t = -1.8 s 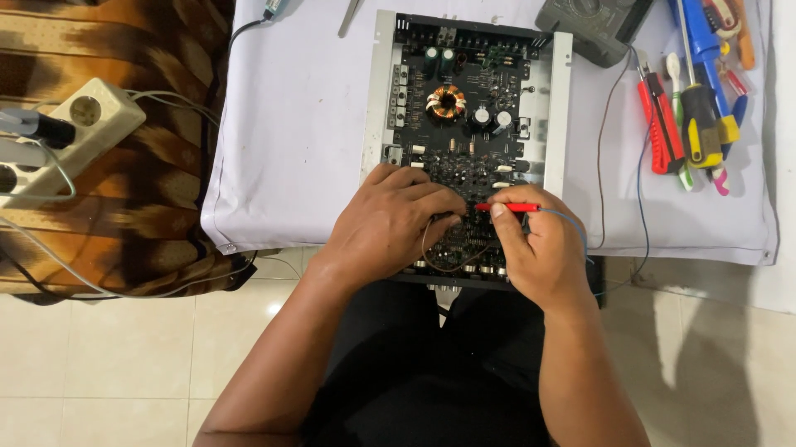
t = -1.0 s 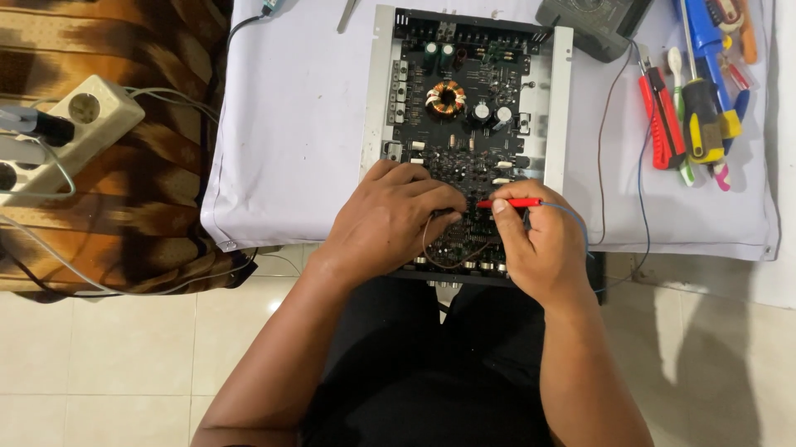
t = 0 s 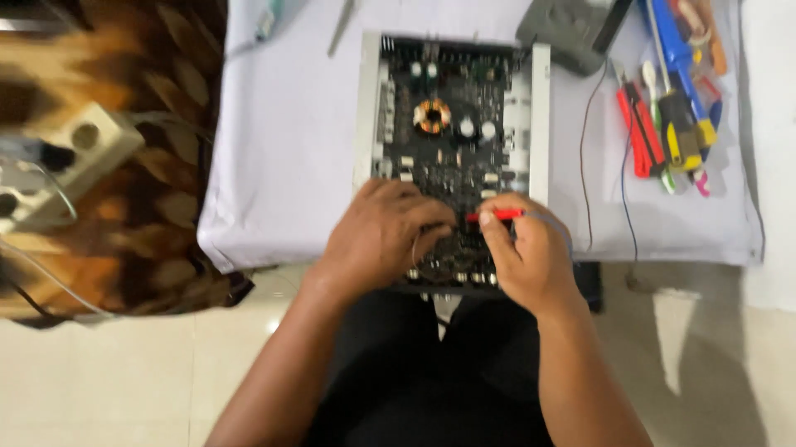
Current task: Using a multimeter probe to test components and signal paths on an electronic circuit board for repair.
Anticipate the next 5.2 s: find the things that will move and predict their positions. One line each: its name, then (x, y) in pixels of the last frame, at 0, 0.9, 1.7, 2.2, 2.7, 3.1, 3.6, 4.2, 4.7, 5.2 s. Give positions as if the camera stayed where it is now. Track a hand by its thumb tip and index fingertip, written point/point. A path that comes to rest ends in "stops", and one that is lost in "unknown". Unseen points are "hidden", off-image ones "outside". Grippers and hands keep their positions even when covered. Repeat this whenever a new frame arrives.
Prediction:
red multimeter probe: (495, 215) (502, 210) (491, 213) (496, 211) (494, 210) (499, 212) (487, 224) (491, 219) (508, 219) (514, 223)
black multimeter probe: (429, 228) (429, 221) (422, 210) (430, 207) (431, 207) (439, 214) (449, 223) (471, 219) (481, 215) (485, 217)
left hand: (447, 231)/(447, 221) (448, 224)/(448, 216) (435, 212)/(441, 199) (440, 213)/(441, 201) (438, 215)/(442, 202) (447, 228)/(453, 212) (448, 249)/(454, 225) (277, 240)/(282, 233) (21, 327)/outside (25, 303)/outside
right hand: (485, 212)/(480, 210) (491, 210)/(486, 202) (482, 212)/(478, 202) (489, 205)/(493, 207) (484, 211)/(486, 211) (485, 213)/(476, 195) (459, 227)/(462, 214) (467, 222)/(466, 208) (469, 225)/(483, 211) (473, 225)/(488, 220)

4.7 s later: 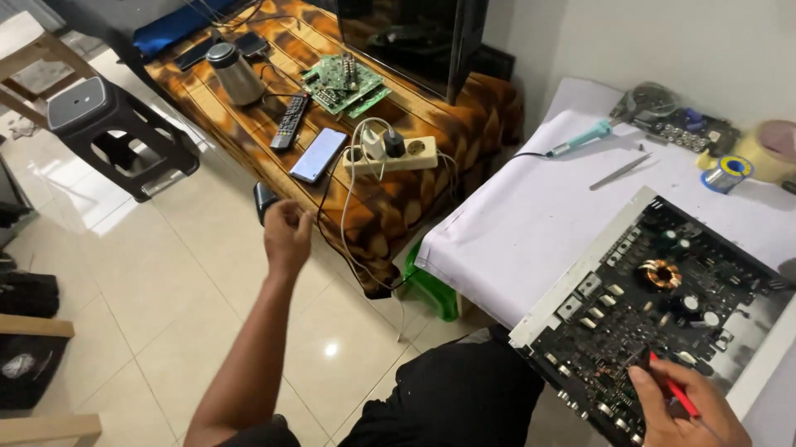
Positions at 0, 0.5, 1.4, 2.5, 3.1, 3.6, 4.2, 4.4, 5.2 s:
left hand: (312, 212)/(299, 206) (320, 203)/(294, 173) (323, 201)/(295, 169) (320, 203)/(305, 162) (322, 203)/(313, 167) (320, 202)/(307, 166) (320, 202)/(312, 168) (322, 201)/(309, 168) (321, 202)/(297, 158)
right hand: (630, 365)/(650, 365) (636, 365)/(652, 374) (638, 371)/(654, 374) (641, 372)/(658, 374) stops

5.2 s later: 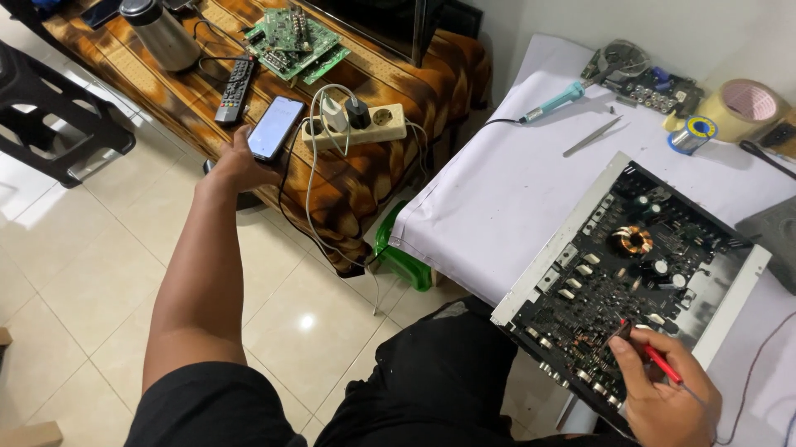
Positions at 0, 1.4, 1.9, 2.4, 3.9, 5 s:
red multimeter probe: (654, 356) (646, 345) (649, 349) (636, 310) (704, 326) (688, 330)
black multimeter probe: (627, 334) (620, 326) (627, 332) (617, 294) (603, 257) (607, 257)
left hand: (279, 180)/(245, 130) (453, 377)/(461, 366) unknown
right hand: (618, 337)/(629, 338) (614, 333)/(619, 329) (620, 331)/(624, 326) (611, 296)/(613, 289) (691, 315)/(691, 302) (674, 322)/(665, 305)

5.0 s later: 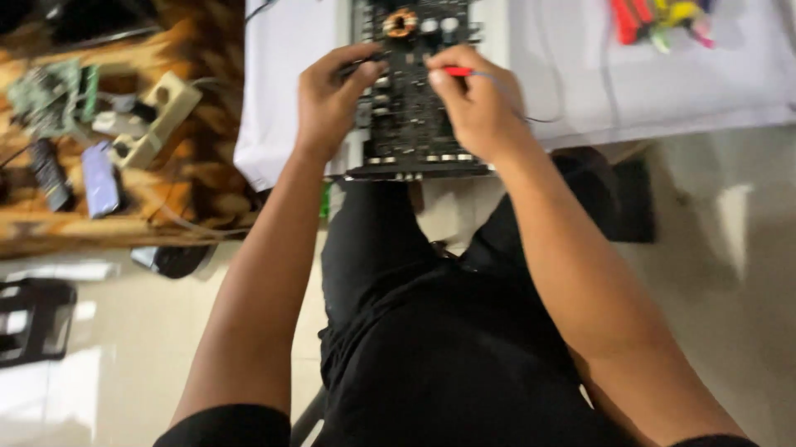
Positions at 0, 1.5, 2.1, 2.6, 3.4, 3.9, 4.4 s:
red multimeter probe: (455, 71) (452, 71) (437, 75) (452, 62) (463, 67) (449, 70) (516, 30)
black multimeter probe: (354, 65) (357, 58) (333, 65) (333, 62) (334, 73) (335, 70) (335, 28)
left hand: (377, 66)/(377, 51) (369, 63)/(366, 44) (355, 69)/(345, 43) (359, 58)/(357, 36) (355, 68)/(350, 47) (354, 64)/(345, 37) (347, 23)/(359, 4)
right hand: (436, 73)/(430, 65) (431, 77)/(431, 72) (415, 81)/(416, 71) (433, 58)/(432, 61) (439, 65)/(437, 62) (425, 71)/(424, 64) (497, 22)/(491, 15)

